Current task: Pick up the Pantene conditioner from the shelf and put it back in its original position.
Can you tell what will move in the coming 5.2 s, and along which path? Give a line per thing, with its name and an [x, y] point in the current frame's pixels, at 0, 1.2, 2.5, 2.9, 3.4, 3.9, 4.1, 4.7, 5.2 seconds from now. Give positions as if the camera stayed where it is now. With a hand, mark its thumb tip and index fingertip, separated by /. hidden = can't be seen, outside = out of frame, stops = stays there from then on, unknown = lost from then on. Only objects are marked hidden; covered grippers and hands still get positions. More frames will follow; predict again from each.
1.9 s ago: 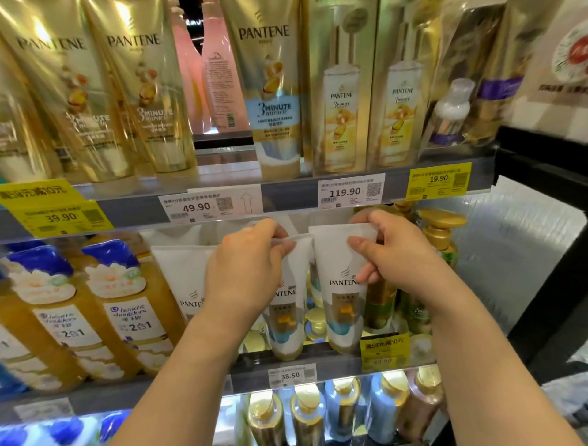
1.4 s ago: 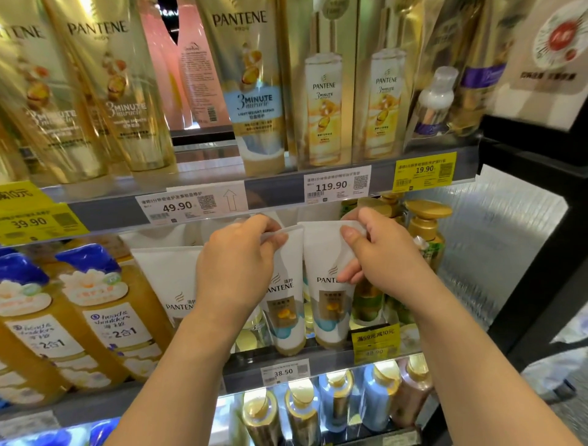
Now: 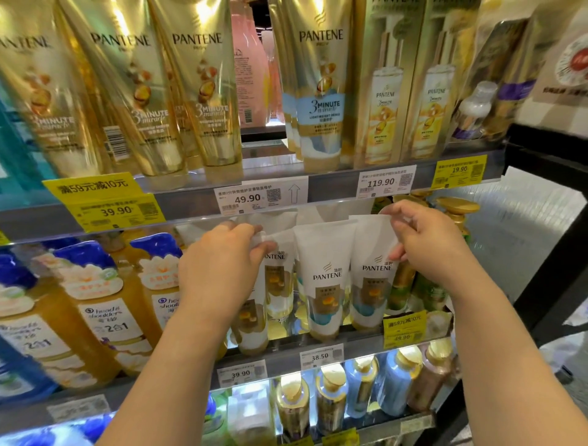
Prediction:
white Pantene conditioner tube with blue band: [325, 279] [325, 279] [307, 293] [314, 281] [323, 278] [326, 279] [326, 281] [335, 279] [337, 277]
white Pantene conditioner tube with gold band: [249, 306] [235, 294] [240, 307] [242, 308] [245, 308] [245, 305] [242, 301] [246, 302] [230, 282]
white Pantene conditioner tube with gold band: [278, 271] [273, 273] [281, 280] [283, 278] [287, 278] [286, 280] [286, 280] [282, 278] [294, 314]
left hand: [272, 236]/[255, 222] [241, 229]/[241, 227] [277, 238]/[241, 231] [266, 234]/[246, 221] [266, 231]/[260, 223] [274, 235]/[254, 228] [265, 256]/[244, 251] [273, 243]/[249, 217] [289, 249]/[261, 207]
right hand: [396, 217]/[378, 214] [286, 234]/[288, 216] [306, 229]/[294, 219] [305, 219]/[304, 211] [325, 220]/[323, 216] [318, 225]/[315, 215] [322, 223]/[310, 207] [328, 220]/[321, 200] [386, 216]/[379, 198]

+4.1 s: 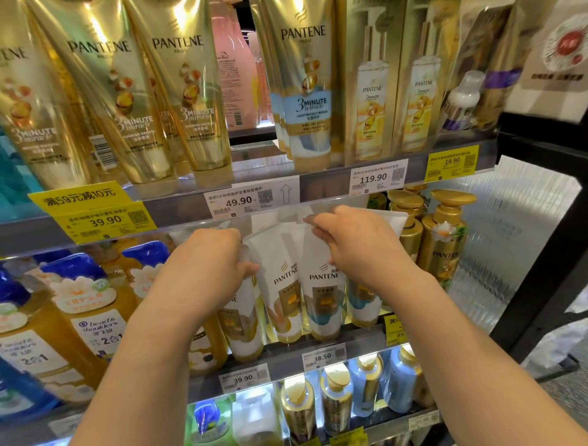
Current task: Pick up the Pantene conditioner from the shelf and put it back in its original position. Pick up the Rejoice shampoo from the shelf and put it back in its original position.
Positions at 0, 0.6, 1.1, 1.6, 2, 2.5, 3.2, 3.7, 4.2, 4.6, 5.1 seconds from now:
white Pantene conditioner tube with blue band: [367, 285] [367, 285] [374, 264] [379, 262] [376, 261] [370, 260] [364, 252] [364, 252] [364, 252] [364, 252] hidden
white Pantene conditioner tube with blue band: [322, 280] [332, 278] [334, 275] [338, 276] [335, 278] [332, 276] [333, 276] [326, 287] stops
white Pantene conditioner tube with gold band: [239, 305] [243, 306] [227, 290] stops
white Pantene conditioner tube with gold band: [283, 281] [279, 280] [294, 315] stops
left hand: [261, 259]/[239, 254] [268, 245]/[243, 220] [284, 251]/[254, 209] [320, 225]/[320, 212] [320, 225]/[323, 223] [320, 223]/[324, 219] [331, 225]/[323, 214] [289, 294]/[283, 278] outside outside outside
right hand: [316, 222]/[303, 207] [322, 218]/[314, 199] [380, 212]/[372, 194] [384, 206]/[369, 201] [373, 208]/[365, 204] [367, 210]/[361, 202] [376, 212]/[370, 199] [318, 264]/[310, 255] outside outside outside

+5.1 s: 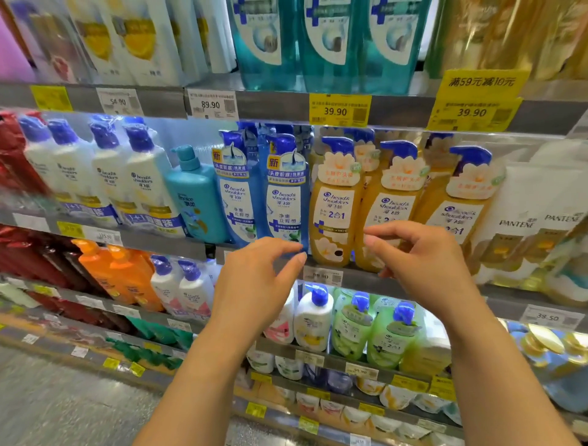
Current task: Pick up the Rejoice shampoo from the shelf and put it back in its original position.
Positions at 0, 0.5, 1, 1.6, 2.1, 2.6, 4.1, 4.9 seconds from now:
teal Rejoice shampoo pump bottle: [198, 200] [198, 200] [198, 200] [198, 200] [198, 200] [198, 201] outside outside
left hand: [302, 251]/[301, 243] [279, 204]/[279, 197] [231, 190]/[234, 186] [161, 218]/[168, 211] [137, 211]/[146, 197] [148, 201]/[152, 174] outside outside
right hand: [366, 233]/[363, 229] [330, 191]/[325, 182] [271, 200]/[266, 195] [191, 219]/[182, 213] [167, 192]/[191, 163] [182, 202]/[211, 165] outside outside

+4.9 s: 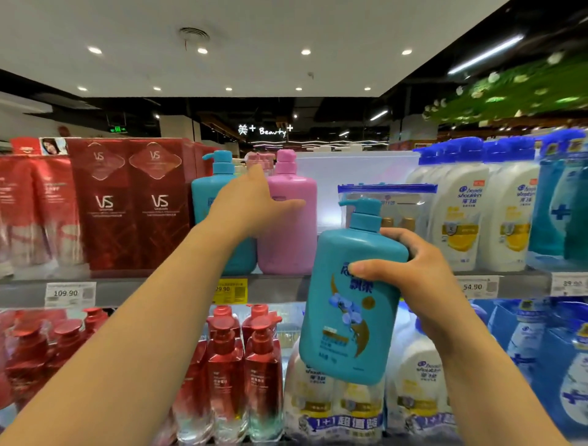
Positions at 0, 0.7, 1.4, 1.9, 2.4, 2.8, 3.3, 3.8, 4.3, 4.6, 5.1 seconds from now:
teal Rejoice shampoo pump bottle: [353, 296] [340, 311] [360, 331] [522, 349] outside outside outside outside outside outside [547, 313]
pink Rejoice shampoo pump bottle: [288, 221] [287, 221] [294, 218] [374, 188] outside outside [568, 392] [546, 382] [525, 383] [530, 381] [528, 364]
left hand: [302, 203]/[267, 178] [307, 215]/[278, 191] [308, 236]/[288, 179] [425, 195]/[370, 139] outside/[583, 259] outside/[587, 325] outside/[556, 357] [574, 397]/[527, 344] [546, 388]/[500, 346] [526, 369]/[505, 356] [578, 306]/[544, 277]
right hand: [357, 278]/[365, 235] [331, 295]/[355, 249] [350, 314]/[380, 268] [533, 321]/[551, 273] outside outside outside outside outside outside outside/[555, 242]

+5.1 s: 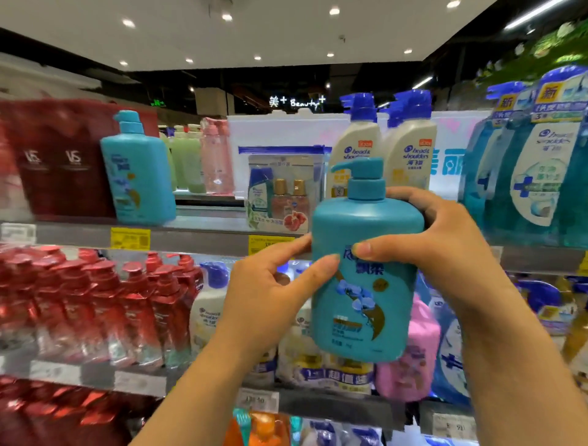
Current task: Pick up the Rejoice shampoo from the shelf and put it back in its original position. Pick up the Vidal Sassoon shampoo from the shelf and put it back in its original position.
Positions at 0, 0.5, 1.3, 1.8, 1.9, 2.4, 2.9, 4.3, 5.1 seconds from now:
teal Rejoice shampoo pump bottle: [363, 271] [176, 144] [197, 180] [198, 172] stops
left hand: [319, 254]/[318, 228] [117, 127]/[109, 104] [157, 155]/[152, 127] [155, 145]/[150, 126] [169, 157]/[168, 142] [417, 323]/[420, 305] [480, 328]/[456, 308] [257, 324]/[257, 323] outside
right hand: [357, 256]/[357, 197] [134, 131]/[160, 79] [161, 146]/[202, 134] [181, 161]/[218, 172] [196, 183]/[219, 184] [483, 304]/[477, 314] [496, 318]/[494, 301] [275, 316]/[274, 314] outside

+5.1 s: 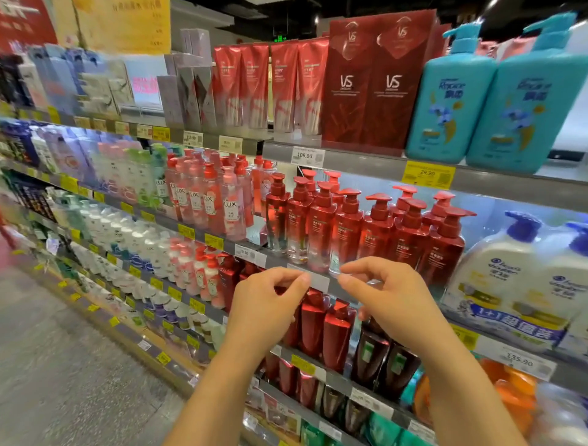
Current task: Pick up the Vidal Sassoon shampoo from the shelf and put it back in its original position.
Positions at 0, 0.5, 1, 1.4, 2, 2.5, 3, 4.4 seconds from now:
red Vidal Sassoon pump bottle with green base: [277, 216] [277, 216] [277, 216] [271, 213] [288, 223] [343, 234] [380, 224] [405, 253]
red Vidal Sassoon pump bottle with yellow base: [407, 244] [407, 244] [407, 244] [407, 244] [407, 244] [403, 248] [423, 247] [443, 260]
left hand: [305, 273]/[308, 277] [272, 214]/[258, 199] [273, 211]/[271, 191] [276, 216]/[269, 192] [286, 224]/[290, 192] [353, 234]/[346, 192] [391, 231]/[378, 189] [413, 254]/[412, 220]
right hand: [342, 275]/[339, 273] [307, 217]/[305, 216] [293, 207]/[293, 207] [285, 220]/[284, 222] [394, 230]/[424, 215] [397, 248]/[415, 230] [406, 263]/[425, 220] [441, 254]/[449, 205]

